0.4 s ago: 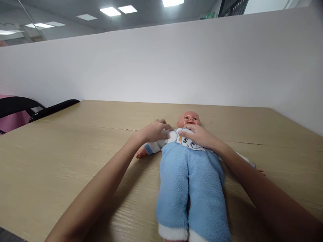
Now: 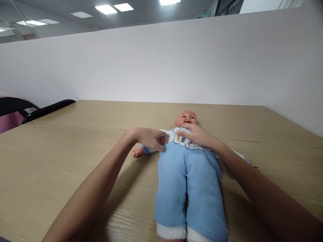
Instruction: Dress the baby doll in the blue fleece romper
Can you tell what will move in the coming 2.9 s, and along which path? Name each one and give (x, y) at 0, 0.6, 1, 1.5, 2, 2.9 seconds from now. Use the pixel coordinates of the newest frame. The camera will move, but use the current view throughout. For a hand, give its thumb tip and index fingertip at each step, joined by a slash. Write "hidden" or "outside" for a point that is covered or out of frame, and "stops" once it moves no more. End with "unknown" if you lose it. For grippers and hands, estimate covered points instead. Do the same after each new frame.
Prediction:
left hand: (162, 152)/(165, 147) (159, 149)/(160, 148) (162, 137)/(168, 139) (211, 146)/(210, 138) (218, 145)/(215, 142) (223, 149)/(225, 145)
right hand: (175, 132)/(181, 136) (175, 132)/(179, 136) (179, 129)/(182, 129) (226, 164)/(226, 148) (240, 148)/(250, 136) (218, 155)/(216, 146)

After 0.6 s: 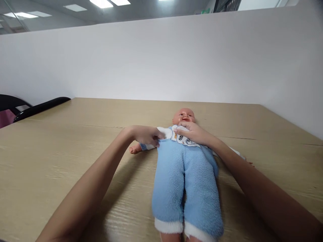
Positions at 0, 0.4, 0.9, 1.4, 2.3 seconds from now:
left hand: (157, 147)/(158, 146) (160, 135)/(166, 137) (209, 143)/(208, 136) (216, 142)/(213, 139) (221, 146)/(222, 142)
right hand: (173, 130)/(177, 134) (178, 127)/(180, 127) (223, 160)/(223, 145) (237, 145)/(247, 133) (215, 152)/(213, 143)

